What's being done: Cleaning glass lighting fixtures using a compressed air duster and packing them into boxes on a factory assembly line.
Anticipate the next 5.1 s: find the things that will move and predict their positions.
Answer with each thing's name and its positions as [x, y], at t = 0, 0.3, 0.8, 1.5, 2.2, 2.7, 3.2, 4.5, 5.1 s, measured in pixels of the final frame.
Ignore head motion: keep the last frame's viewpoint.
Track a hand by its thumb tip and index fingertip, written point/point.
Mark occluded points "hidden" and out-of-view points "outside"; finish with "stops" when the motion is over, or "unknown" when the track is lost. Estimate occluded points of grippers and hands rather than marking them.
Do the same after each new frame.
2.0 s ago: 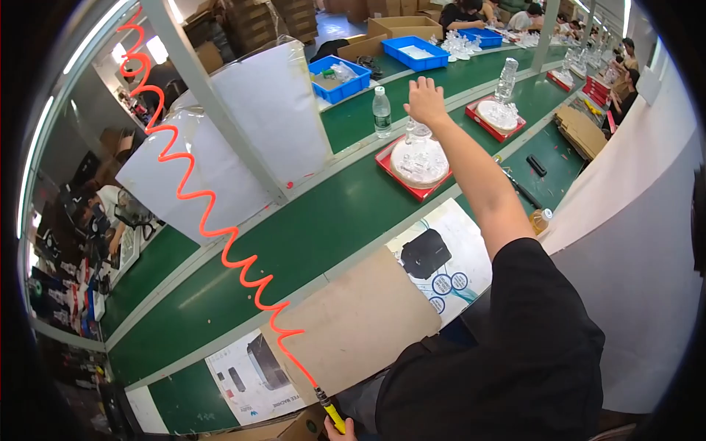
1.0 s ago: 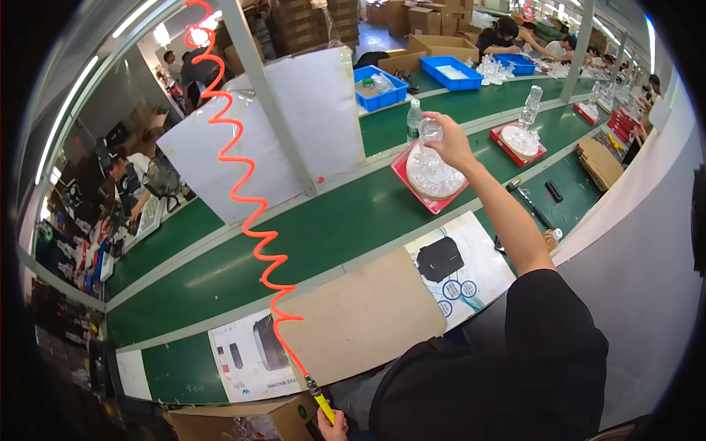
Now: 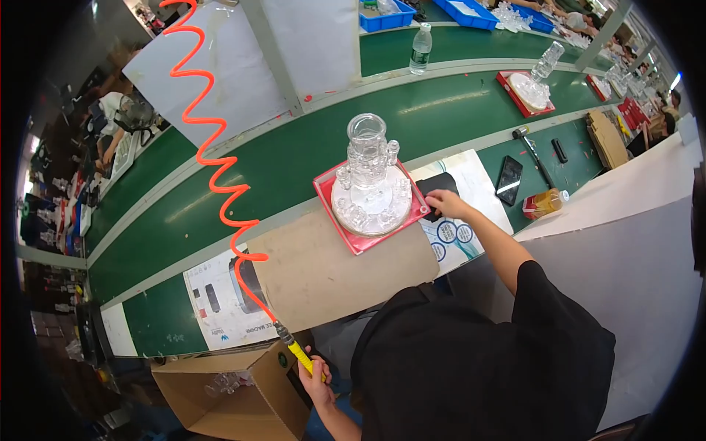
yellow air duster gun with coiled hose: [300, 355] [305, 350] [303, 353] [304, 350] [306, 352] [284, 285] [322, 185] [321, 203] [316, 202]
glass fixture on red base: [370, 187] [370, 187] [370, 187] [370, 187] [366, 192] [374, 187] [373, 198] [356, 192] [354, 194]
left hand: [316, 359]/[307, 348] [322, 354]/[310, 342] [320, 357]/[308, 345] [321, 355]/[311, 344] [323, 355]/[307, 344] [301, 295]/[272, 282] [344, 196]/[320, 193] [352, 212]/[321, 208] [344, 215]/[321, 207]
right hand: [424, 199]/[426, 198] [423, 214]/[429, 219] [434, 220]/[438, 225] [475, 306]/[488, 300] [416, 220]/[426, 221] [401, 139]/[398, 106] [337, 166]/[347, 127] [361, 227]/[375, 197] [361, 225]/[372, 205]

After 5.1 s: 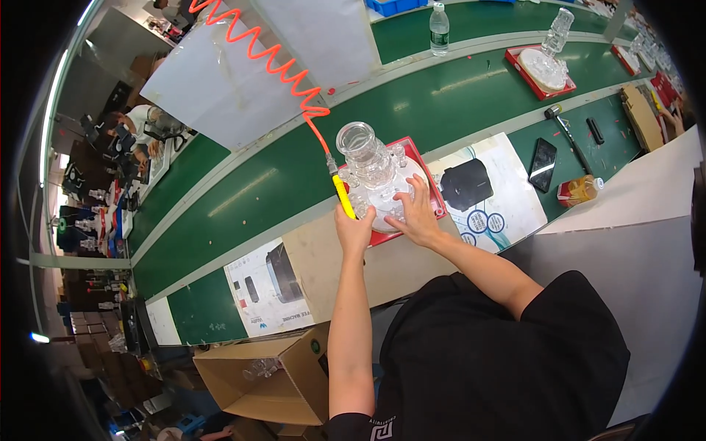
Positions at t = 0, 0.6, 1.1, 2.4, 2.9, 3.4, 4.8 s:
yellow air duster gun with coiled hose: [344, 196] [310, 222] [358, 225] [382, 63] [387, 110] [392, 160] [428, 138]
left hand: [372, 208]/[350, 200] [326, 223]/[324, 221] [385, 244]/[360, 219] [371, 140]/[340, 125] [372, 169]/[326, 142] [368, 201]/[335, 181] [367, 206]/[351, 193]
right hand: [389, 217]/[399, 197] [379, 220]/[390, 188] [331, 254]/[337, 195] [338, 37]/[323, 15] [352, 90]/[339, 63] [367, 153]/[361, 127] [413, 126]/[418, 108]

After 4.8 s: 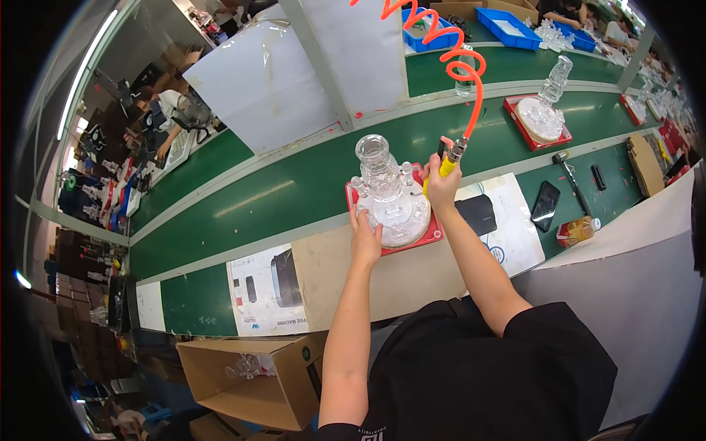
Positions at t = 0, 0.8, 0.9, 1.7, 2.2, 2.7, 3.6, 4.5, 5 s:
yellow air duster gun with coiled hose: [446, 168] [462, 204] [460, 205] [455, 216] [455, 153] [422, 124] hidden hidden hidden
glass fixture on red base: [392, 203] [392, 203] [391, 203] [392, 201] [392, 204] [395, 200] [387, 216] [318, 273] [321, 282]
left hand: [379, 225]/[366, 210] [379, 226]/[367, 210] [379, 226]/[367, 211] [384, 226]/[368, 208] [382, 227]/[365, 210] [388, 227]/[371, 208] [364, 223]/[360, 209] [263, 405]/[247, 400] [275, 404]/[252, 413]
right hand: [433, 155]/[440, 139] [451, 185]/[456, 168] [448, 189]/[454, 171] [442, 203]/[447, 185] [446, 138]/[452, 124] [407, 119]/[412, 109] [493, 280]/[494, 273] [419, 276]/[404, 263] [313, 294]/[261, 258]

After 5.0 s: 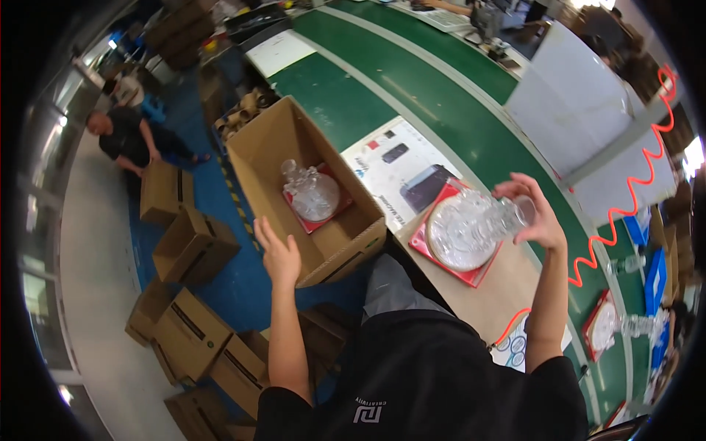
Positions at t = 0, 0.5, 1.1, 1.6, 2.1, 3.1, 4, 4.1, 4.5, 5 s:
glass fixture on red base: [469, 228] [478, 206] [307, 177] [319, 214] [339, 231] [339, 237] [339, 240] [336, 241] [339, 245] [282, 302]
open cardboard box: [306, 193] [307, 190] [312, 190] [303, 191] [306, 187] [302, 192] [304, 189] [303, 191] [289, 216] [256, 245]
left hand: [288, 236]/[261, 215] [285, 241]/[264, 217] [274, 236]/[268, 225] [274, 235]/[264, 224] [279, 237]/[269, 227] [273, 242]/[263, 231] [277, 234]/[266, 224] [278, 238]/[265, 227] [282, 287]/[278, 274] [210, 315]/[209, 302]
right hand: [511, 242]/[507, 174] [612, 181]/[631, 138] [393, 75]/[422, 75] [295, 165]/[314, 145] [307, 219]/[308, 206] [307, 220]/[299, 201] [355, 234]/[330, 221] [350, 238]/[328, 222] [342, 208]/[339, 185] [367, 225]/[371, 199]

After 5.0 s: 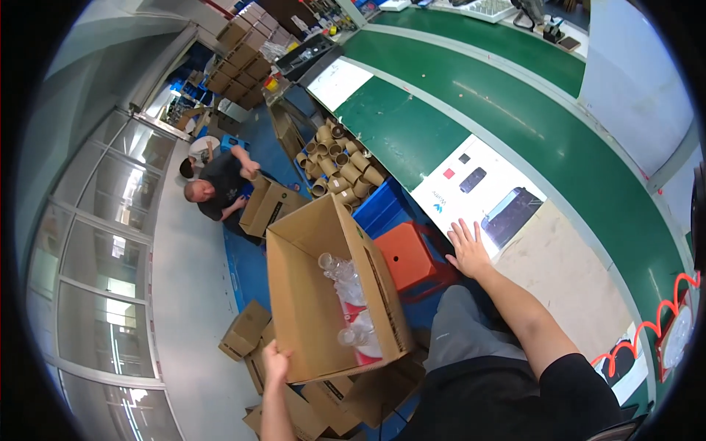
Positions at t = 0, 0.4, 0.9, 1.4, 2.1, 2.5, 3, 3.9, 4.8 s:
yellow air duster gun with coiled hose: hidden hidden hidden hidden hidden hidden hidden [542, 400] [573, 430]
glass fixture on red base: [364, 336] [308, 339] hidden hidden hidden hidden hidden hidden hidden
open cardboard box: [334, 289] [293, 286] [293, 288] [315, 280] [324, 279] stops
open cardboard box: [386, 388] [386, 388] [386, 388] [386, 388] [386, 388] [395, 371] [355, 372] [375, 261] [373, 257]
left hand: [290, 351]/[290, 340] [233, 327]/[235, 317] [255, 311]/[256, 308] [310, 303]/[310, 307] [375, 351]/[380, 358] [413, 360]/[414, 360] [333, 408]/[326, 401] [364, 309]/[366, 295] [449, 365]/[458, 357]
right hand: [447, 260]/[450, 232] [453, 262]/[452, 241] [461, 265]/[460, 238] [473, 249]/[461, 224] [468, 249]/[451, 229] [468, 249]/[455, 229] [456, 249]/[445, 228] [568, 378]/[571, 380] [605, 393]/[592, 409]

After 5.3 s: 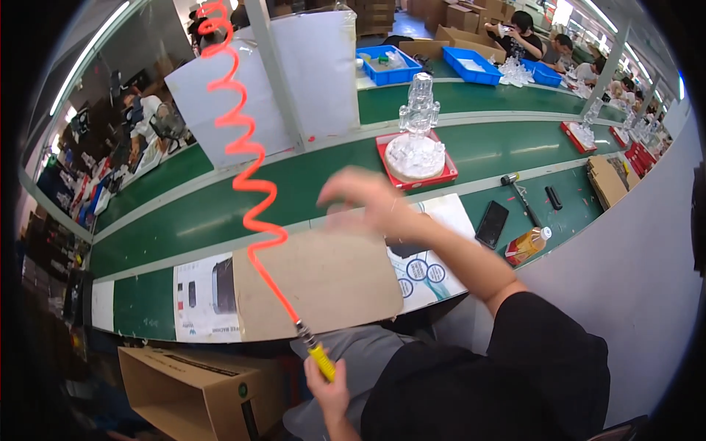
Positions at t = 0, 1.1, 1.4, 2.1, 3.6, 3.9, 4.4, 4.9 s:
yellow air duster gun with coiled hose: [321, 359] [301, 384] [288, 343] [260, 309] [259, 314] [262, 306] stops
glass fixture on red base: [416, 147] [357, 213] [326, 256] [327, 250] stops
left hand: [340, 362]/[325, 353] [314, 384]/[302, 379] [300, 346]/[280, 334] [266, 310]/[251, 306] [263, 307]/[251, 303] [266, 305]/[254, 301] [269, 307]/[258, 302] [269, 305]/[260, 300]
right hand: [332, 222]/[327, 199] [338, 148]/[357, 106] [308, 228]/[315, 178] [382, 286]/[391, 266] [378, 285]/[387, 265] [382, 283]/[390, 262] stops

